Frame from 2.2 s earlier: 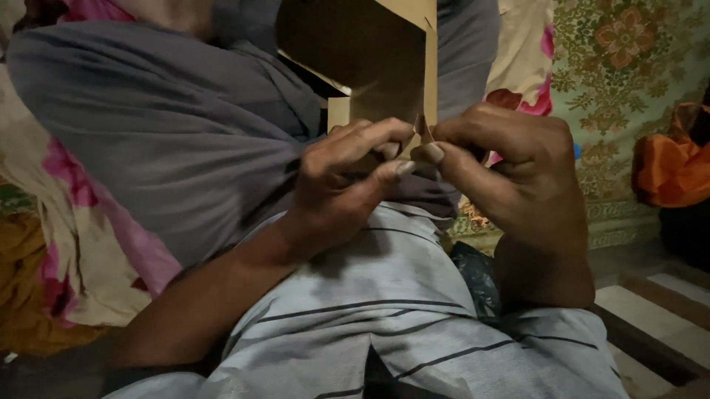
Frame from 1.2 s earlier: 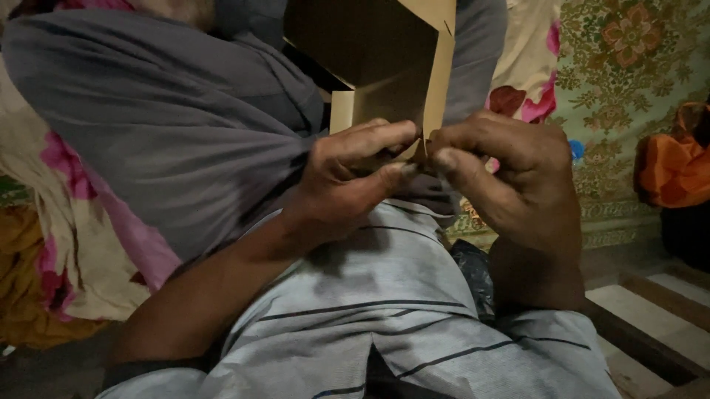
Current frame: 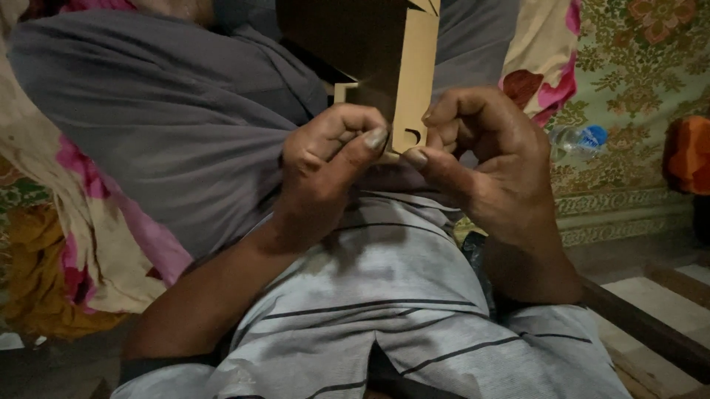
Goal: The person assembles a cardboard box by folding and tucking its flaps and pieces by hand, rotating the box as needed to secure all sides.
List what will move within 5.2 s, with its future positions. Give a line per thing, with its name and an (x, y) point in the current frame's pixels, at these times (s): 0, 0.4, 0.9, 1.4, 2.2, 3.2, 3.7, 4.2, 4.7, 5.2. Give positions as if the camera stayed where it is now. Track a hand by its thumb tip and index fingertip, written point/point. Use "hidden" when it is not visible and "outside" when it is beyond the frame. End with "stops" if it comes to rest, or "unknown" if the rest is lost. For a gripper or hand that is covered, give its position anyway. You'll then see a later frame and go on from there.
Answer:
brown cardboard box: (372, 55) (367, 53) (370, 58) (365, 58) (358, 60) (353, 58) (354, 49) (353, 44) (342, 26) (342, 65)
left hand: (378, 143)/(386, 134) (388, 155)/(399, 124) (395, 169)/(401, 135) (389, 169)/(395, 149) (392, 165)/(394, 144) (379, 142)/(388, 139) (372, 137)/(387, 142) (371, 140)/(385, 153) (356, 193)/(363, 168) (372, 196)/(372, 206)
right hand: (412, 161)/(433, 121) (416, 166)/(428, 128) (437, 136)/(435, 130) (438, 142)/(430, 142) (423, 147)/(430, 138) (400, 154)/(409, 127) (389, 159)/(415, 116) (373, 162)/(417, 115) (386, 158)/(413, 114) (386, 142)/(402, 112)

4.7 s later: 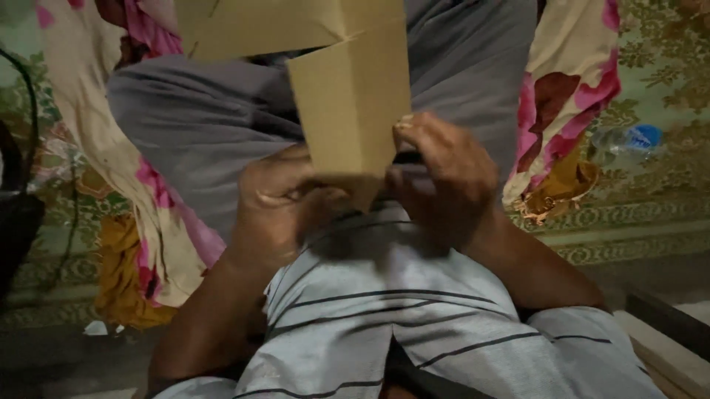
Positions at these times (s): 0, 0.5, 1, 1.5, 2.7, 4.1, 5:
brown cardboard box: (322, 61) (335, 90) (353, 97) (354, 100) (348, 96) (338, 93) (335, 83)
left hand: (348, 200)/(355, 178) (373, 202)/(373, 211) (377, 194)/(374, 202) (363, 195)/(367, 197) (359, 186)/(338, 161) (177, 47)/(233, 50) (280, 113)/(267, 64)
right hand: (387, 167)/(404, 125) (397, 151)/(410, 122) (398, 139)/(406, 113) (403, 142)/(410, 120) (469, 85)/(454, 92) (421, 105)/(419, 65) (421, 61)/(421, 31)

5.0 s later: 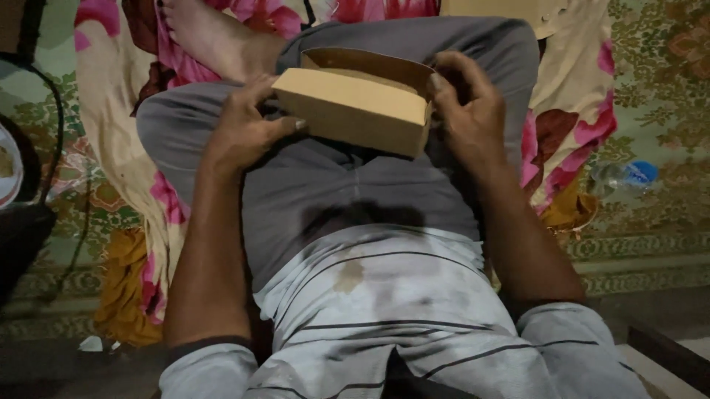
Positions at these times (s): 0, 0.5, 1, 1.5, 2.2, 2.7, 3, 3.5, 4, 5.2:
brown cardboard box: (357, 102) (366, 128) (366, 126) (367, 123) (366, 102) (378, 100) (380, 97) (376, 94) (378, 92) (372, 125)
left hand: (305, 127)/(297, 84) (314, 149)/(309, 126) (318, 157)/(308, 134) (323, 163)/(312, 134) (311, 140)/(298, 108) (322, 115)/(308, 89) (316, 114)/(301, 85) (318, 88)/(309, 68) (318, 91)/(313, 74) (335, 126)/(317, 69)
right hand: (436, 85)/(438, 58) (400, 170)/(427, 135) (421, 168)/(426, 150) (415, 179)/(439, 142) (438, 145)/(441, 120) (443, 109)/(449, 99) (439, 104)/(454, 95) (435, 79)/(442, 56) (438, 55)/(437, 35) (414, 128)/(424, 97)

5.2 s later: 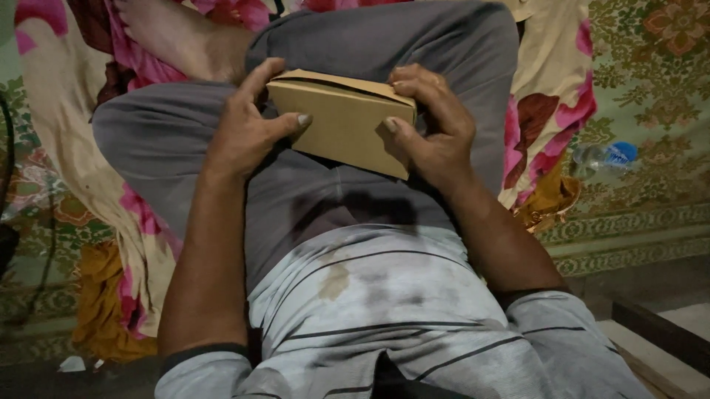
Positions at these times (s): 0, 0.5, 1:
left hand: (306, 125)/(283, 66) (302, 112)/(303, 89) (305, 116)/(296, 83)
right hand: (388, 123)/(395, 90) (413, 104)/(401, 81) (406, 96)/(396, 88)

